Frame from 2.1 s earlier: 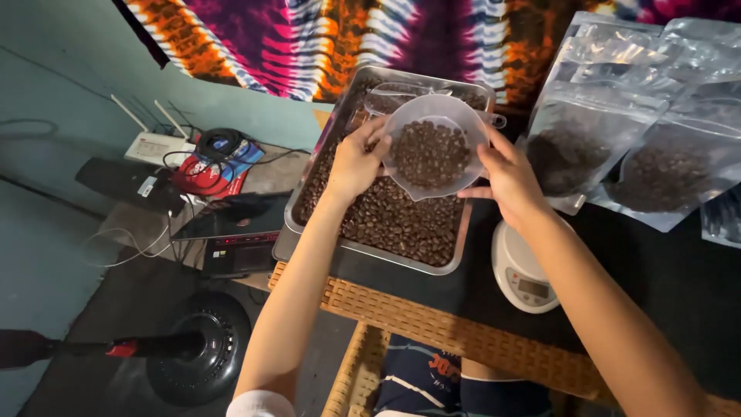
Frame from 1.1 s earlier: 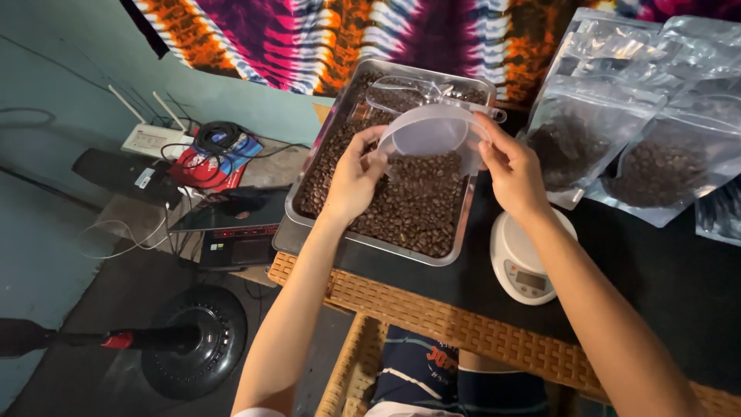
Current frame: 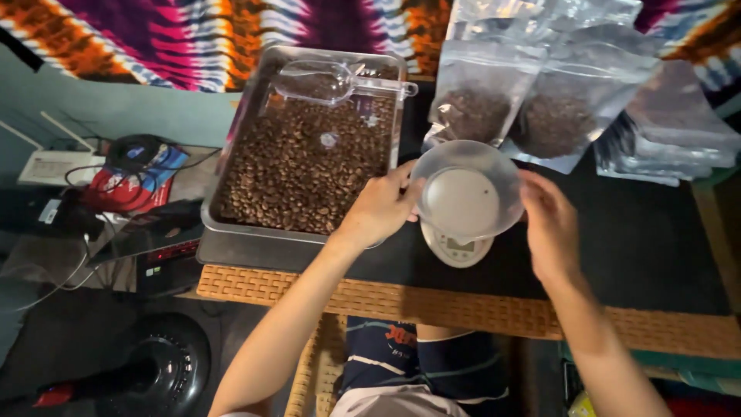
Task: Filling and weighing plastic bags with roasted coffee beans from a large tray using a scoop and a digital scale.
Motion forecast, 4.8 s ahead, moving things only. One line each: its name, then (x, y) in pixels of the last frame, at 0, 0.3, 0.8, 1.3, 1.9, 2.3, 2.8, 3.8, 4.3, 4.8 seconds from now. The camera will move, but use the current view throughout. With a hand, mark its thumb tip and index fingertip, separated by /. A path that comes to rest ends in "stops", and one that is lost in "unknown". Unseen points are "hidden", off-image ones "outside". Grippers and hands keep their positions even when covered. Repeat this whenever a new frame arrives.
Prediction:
translucent plastic bowl: (467, 190) (467, 191) (511, 200) (620, 207) stops
white digital scale: (459, 222) (459, 222) (499, 228) (604, 234) (594, 233) stops
clear plastic scoop: (336, 82) (336, 82) (336, 82) (336, 82) (336, 82) (336, 82) (299, 89) (283, 98) (281, 69) (393, 117)
metal spoon: hidden hidden hidden hidden hidden hidden (310, 63) (331, 68) (348, 42) (444, 142)
left hand: (428, 182)/(424, 160) (443, 182)/(419, 171) (483, 196)/(468, 177) (593, 210)/(568, 191) (321, 87)/(325, 84) (243, 129)/(235, 117) (273, 73)/(288, 101) (266, 94)/(276, 110) (260, 70)/(272, 80) (375, 135)/(375, 120)
right hand: (519, 188)/(519, 171) (523, 183)/(510, 170) (583, 194)/(561, 182) (677, 208)/(663, 195) (508, 138)/(516, 108) (374, 98)/(364, 62) (310, 115)/(315, 89) (344, 72)/(349, 70) (356, 36)/(364, 3) (440, 140)/(486, 98)

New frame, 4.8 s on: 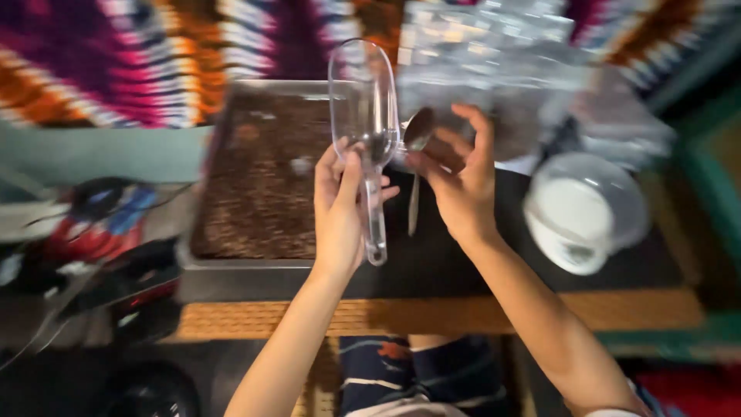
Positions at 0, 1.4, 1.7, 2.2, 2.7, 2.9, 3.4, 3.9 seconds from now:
clear plastic scoop: (366, 137) (481, 229) (491, 227) (497, 223) (492, 211) stops
metal spoon: (417, 156) (524, 242) (527, 237) (525, 227) (511, 239) stops
clear zip pouch: (446, 116) (446, 116) (446, 116) (446, 116) (446, 116) (446, 116) (432, 120) (408, 108)
left hand: (351, 157)/(349, 142) (483, 232)/(458, 209) (499, 229)/(467, 208) (503, 224)/(473, 202) (488, 215)/(454, 194) (456, 194)/(436, 186) (378, 157)/(372, 144) (398, 173)/(362, 118)
right hand: (413, 155)/(450, 112) (522, 257)/(520, 243) (520, 259)/(522, 238) (524, 255)/(522, 245) (550, 259)/(546, 251) (531, 238)/(530, 224) (434, 97)/(429, 75) (415, 84)/(426, 81)

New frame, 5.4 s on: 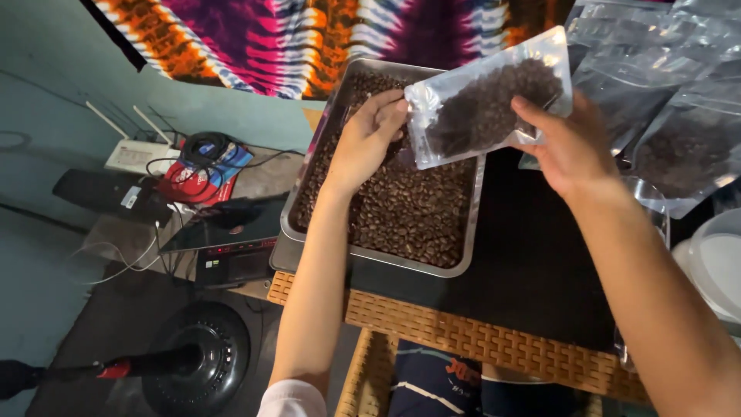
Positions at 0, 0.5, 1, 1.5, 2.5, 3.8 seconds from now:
clear zip pouch: (489, 98) (487, 85) (449, 89) (463, 79) (490, 73) (498, 249)
left hand: (403, 105)/(405, 93) (394, 97)/(399, 90) (418, 130)/(396, 83) (424, 135)/(416, 116) (425, 116)/(420, 101) (506, 253)/(512, 225)
right hand: (513, 103)/(523, 82) (494, 96)/(514, 68) (465, 93)/(469, 54) (483, 68)/(498, 20) (580, 143)/(591, 108) (495, 308)/(506, 269)

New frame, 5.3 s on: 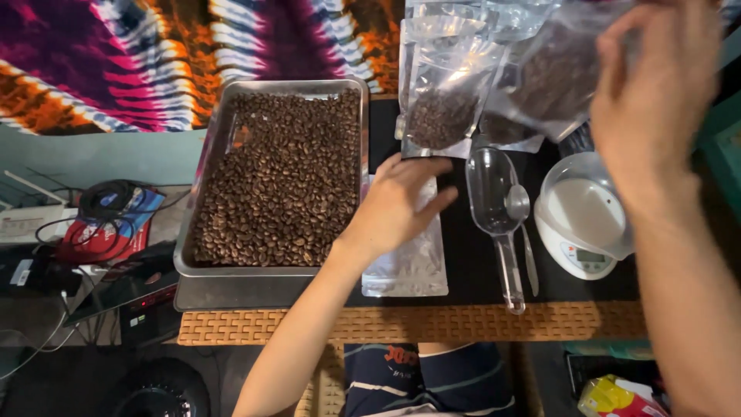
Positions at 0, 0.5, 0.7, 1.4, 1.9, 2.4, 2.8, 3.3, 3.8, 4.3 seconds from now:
clear zip pouch: (562, 72) (398, 131) (342, 118) (304, 57) (321, 91) (320, 83) (317, 76) (303, 67) (300, 77) (311, 60)
left hand: (453, 195)/(449, 163) (413, 182)/(402, 152) (356, 166)/(349, 155) (187, 67)/(195, 42) (235, 108)/(249, 103) (252, 112)/(249, 104) (262, 123)/(258, 120) (258, 121)/(255, 120) (259, 127)/(265, 128) (242, 104)/(255, 110)
right hand: (602, 35)/(621, 34) (401, 144)/(409, 135) (381, 119)/(421, 55) (345, 63)/(359, 58) (334, 84)/(356, 68) (334, 83)/(359, 56) (356, 72)/(364, 46) (354, 58)/(349, 21) (353, 60)/(341, 27) (358, 45)/(368, 11)

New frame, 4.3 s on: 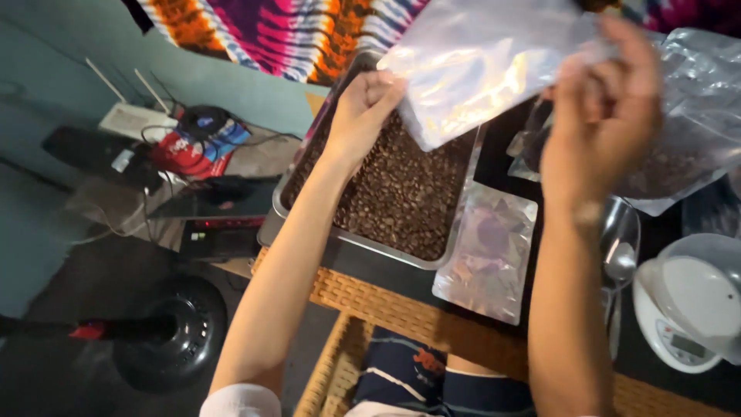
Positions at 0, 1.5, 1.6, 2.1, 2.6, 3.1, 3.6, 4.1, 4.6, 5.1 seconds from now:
clear plastic scoop: (617, 264) (601, 275) (608, 265) (424, 222) (431, 131) (384, 195) (409, 125) (435, 117) (419, 120) (425, 146)
clear zip pouch: (486, 60) (493, 256) stops
left hand: (401, 82)/(405, 91) (492, 329)/(463, 257) (488, 331)/(458, 263) (345, 213)/(325, 178) (342, 210)/(323, 178) (283, 207)/(290, 170) (309, 206)/(305, 174) (346, 218)/(334, 187) (324, 218)/(320, 183) (290, 218)/(302, 181)
right hand: (567, 61)/(597, 30) (590, 337)/(618, 307) (601, 336)/(628, 305) (471, 259)/(457, 224) (459, 167)/(456, 143) (432, 217)/(424, 186) (439, 157)/(435, 134) (459, 155)/(461, 134) (455, 151)/(450, 127) (480, 186)/(470, 163)

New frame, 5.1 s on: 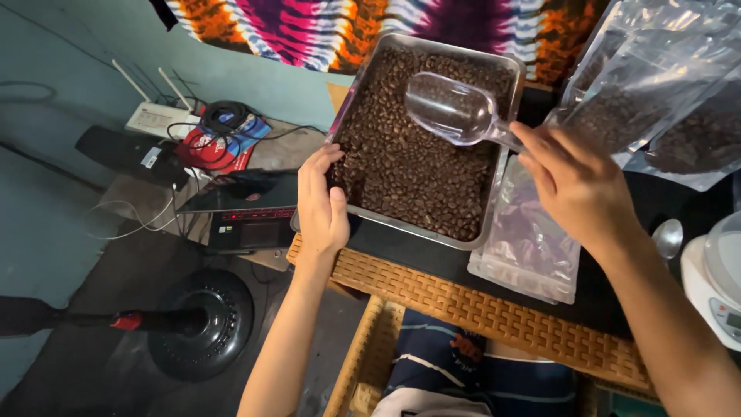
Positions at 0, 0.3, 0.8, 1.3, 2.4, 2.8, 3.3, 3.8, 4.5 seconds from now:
clear plastic scoop: (465, 116) (421, 197) (457, 111) (477, 82) (623, 170) (665, 240) (676, 249) stops
clear zip pouch: (619, 102) (619, 102) (619, 102) (619, 102) (619, 102) (619, 102) (619, 102) (641, 100) (655, 65)
left hand: (335, 190)/(341, 156) (335, 186)/(339, 155) (335, 183)/(346, 157) (342, 185)/(349, 159) (432, 201)/(429, 176) (604, 293)/(620, 257) (646, 153)/(635, 98) (653, 104)/(623, 94) (665, 61)/(588, 49)
right hand: (524, 154)/(515, 130) (494, 230)/(476, 193) (502, 143)/(496, 120) (510, 117)/(508, 93) (657, 251)/(667, 214) (649, 309)/(661, 284) (623, 318)/(656, 291) (641, 330)/(683, 308) (618, 280)/(618, 230)

